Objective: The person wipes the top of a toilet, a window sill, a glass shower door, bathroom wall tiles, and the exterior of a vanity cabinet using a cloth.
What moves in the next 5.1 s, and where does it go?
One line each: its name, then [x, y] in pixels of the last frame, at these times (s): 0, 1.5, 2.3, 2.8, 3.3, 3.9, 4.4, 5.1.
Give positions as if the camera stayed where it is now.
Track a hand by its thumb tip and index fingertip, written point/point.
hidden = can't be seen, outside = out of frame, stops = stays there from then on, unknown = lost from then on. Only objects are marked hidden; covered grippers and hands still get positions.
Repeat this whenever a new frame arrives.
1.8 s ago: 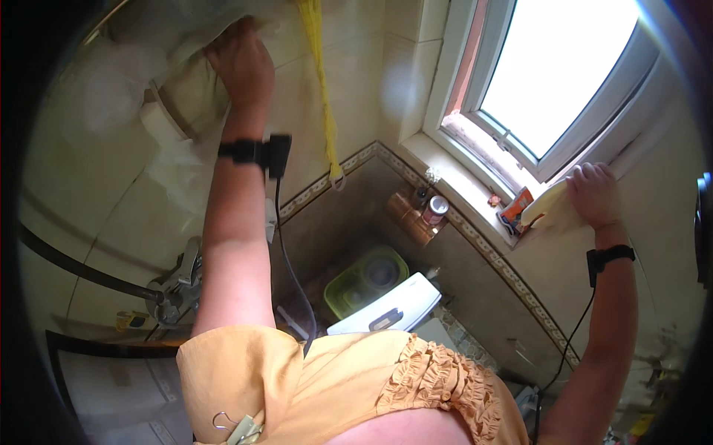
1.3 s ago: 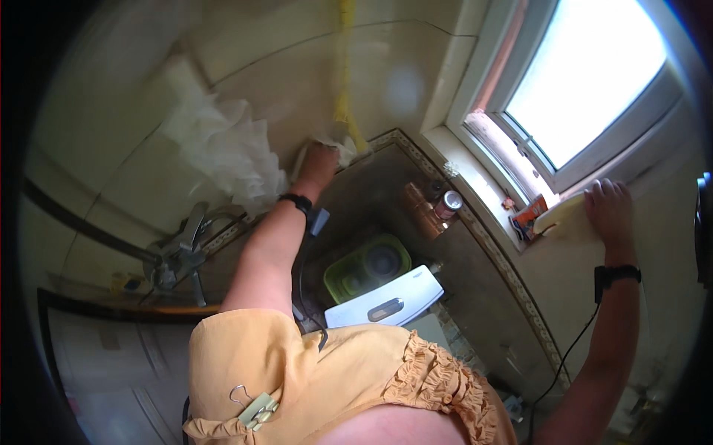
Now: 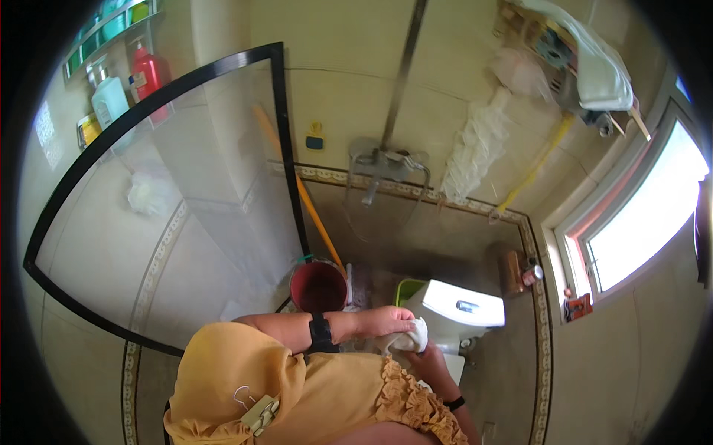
pale cleaning cloth: [410, 336] hidden hidden hidden hidden hidden hidden [33, 233]
pale cleaning cloth: hidden [159, 229] [58, 234] [249, 75] [255, 73] [332, 29] [109, 128] [113, 140]
right hand: [403, 353]/[409, 342] [158, 205]/[152, 199] [58, 231]/[58, 218] [250, 61]/[248, 50] [245, 67]/[249, 56] [341, 11]/[347, 7] [93, 163]/[92, 141] [97, 137]/[104, 125]

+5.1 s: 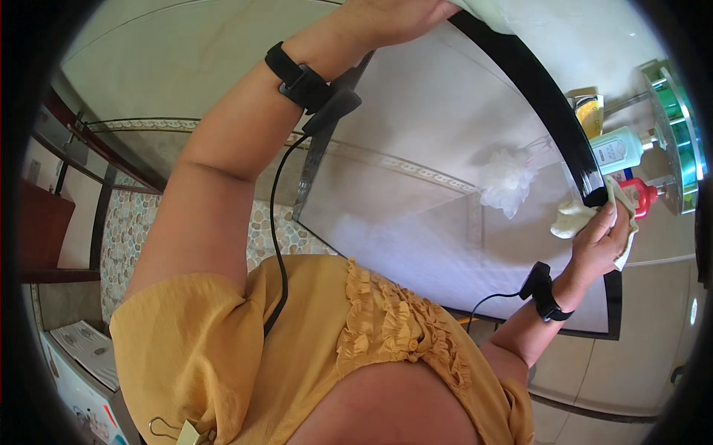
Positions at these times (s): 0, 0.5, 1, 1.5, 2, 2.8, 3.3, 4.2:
pale cleaning cloth: [488, 13] [328, 1] [294, 62] [321, 78] [371, 113] [464, 111] [542, 135] [555, 84]
pale cleaning cloth: [599, 220] [602, 230] [598, 233] [598, 238] [598, 240] [603, 234] [603, 277] [523, 325]
left hand: [448, 5]/outside [313, 4]/outside outside [284, 42]/[307, 26] [373, 128]/[398, 113] [469, 99]/[487, 89] [569, 128]/[560, 115] [571, 90]/[556, 73]
right hand: [611, 200]/[612, 191] [612, 217]/[614, 204] [615, 218]/[617, 206] [615, 223]/[617, 210] [620, 225]/[618, 222] [597, 202]/[603, 203] [603, 259]/[606, 259] [538, 331]/[539, 326]

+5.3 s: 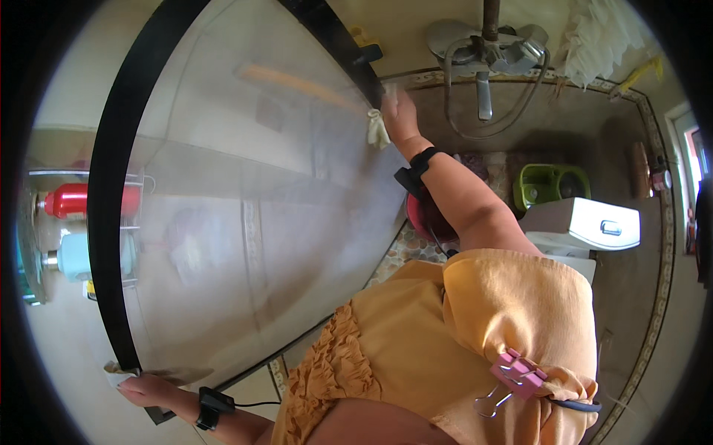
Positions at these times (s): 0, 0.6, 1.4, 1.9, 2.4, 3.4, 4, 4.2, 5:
pale cleaning cloth: [119, 375] [119, 370] [134, 360] [132, 360] [132, 365] [132, 366] [129, 357] [129, 351] [105, 405]
pale cleaning cloth: [380, 122] [365, 118] [72, 125] [55, 146] [85, 237] [91, 252] [91, 240] [94, 228] [98, 225]
left hand: [122, 381]/[117, 370] [119, 374]/[120, 366] [132, 358]/[127, 359] [128, 352]/[129, 357] [125, 355]/[128, 359] [129, 364]/[128, 359] [127, 353]/[125, 353] [124, 346]/[123, 349] unknown
right hand: [381, 94]/[384, 90] [358, 116]/[360, 122] [85, 145]/[55, 149] [65, 160]/[63, 157] [55, 232]/[55, 220] [84, 260]/[86, 243] [81, 243]/[84, 229] [81, 229]/[84, 219] [81, 222]/[84, 211]

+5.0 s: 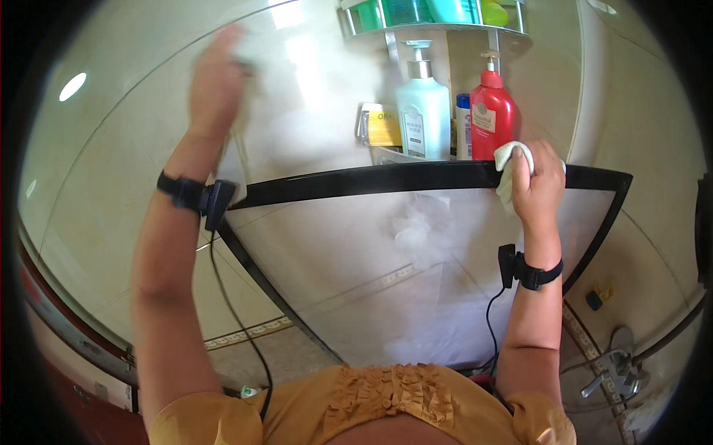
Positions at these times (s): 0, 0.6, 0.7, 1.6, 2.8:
pale cleaning cloth: [238, 111] [295, 93] [301, 93] [349, 119] [308, 66]
left hand: [240, 67]/[248, 48] [281, 110]/[300, 88] [286, 108]/[307, 85] [355, 83]/[378, 74] outside
right hand: [517, 150]/[520, 150] [520, 155]/[521, 156] [521, 156]/[522, 157] [526, 159]/[527, 155] [530, 159]/[531, 157]

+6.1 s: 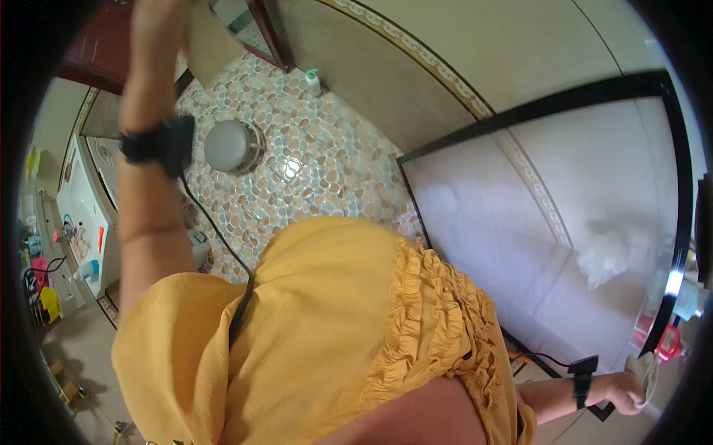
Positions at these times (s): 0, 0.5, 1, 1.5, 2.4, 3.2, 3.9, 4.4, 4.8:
pale cleaning cloth: [208, 44] [266, 174] [229, 137] [265, 18] outside outside hidden hidden hidden
pale cleaning cloth: [643, 378] [407, 152] outside outside outside outside hidden hidden hidden
left hand: [188, 7]/outside [254, 165]/[260, 151] [216, 145]/[220, 133] [249, 20]/[257, 12] outside outside unknown
right hand: [648, 386]/[646, 378] [433, 114]/[427, 125] outside outside outside outside unknown

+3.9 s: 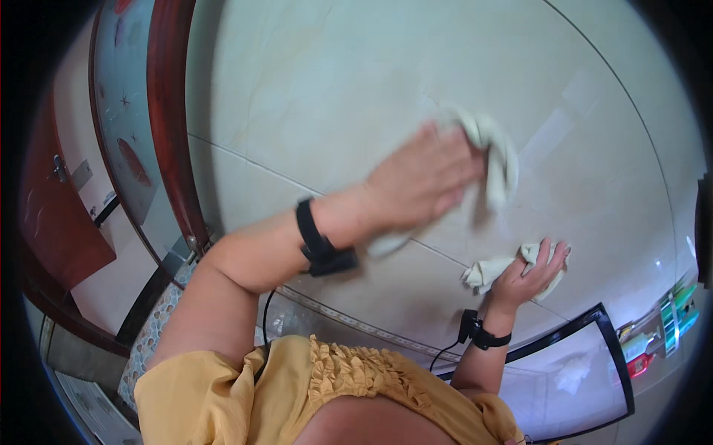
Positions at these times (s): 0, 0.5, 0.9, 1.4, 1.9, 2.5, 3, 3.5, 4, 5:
pale cleaning cloth: [477, 161] [262, 170] [416, 33] [424, 203] [382, 213] [388, 217] [390, 220] [416, 225] [267, 49] [417, 232]
pale cleaning cloth: [518, 268] [516, 265] [518, 263] [516, 279] [571, 199] [485, 269] [552, 196] [467, 274] stops
left hand: [449, 190]/[467, 161] [292, 170]/[271, 139] [462, 46]/[445, 17] [420, 237]/[440, 217] [383, 237]/[398, 212] [388, 241]/[398, 218] [390, 247]/[399, 230] [411, 255]/[425, 231] [293, 67]/[279, 33] [404, 254]/[424, 238]
right hand: [529, 255]/[548, 239] [525, 256]/[546, 243] [515, 257]/[539, 242] [508, 264]/[542, 263] [577, 177]/[600, 154] [473, 263]/[492, 243] [564, 179]/[588, 153] [453, 269]/[469, 254] [451, 272]/[466, 260] [451, 275]/[466, 265]

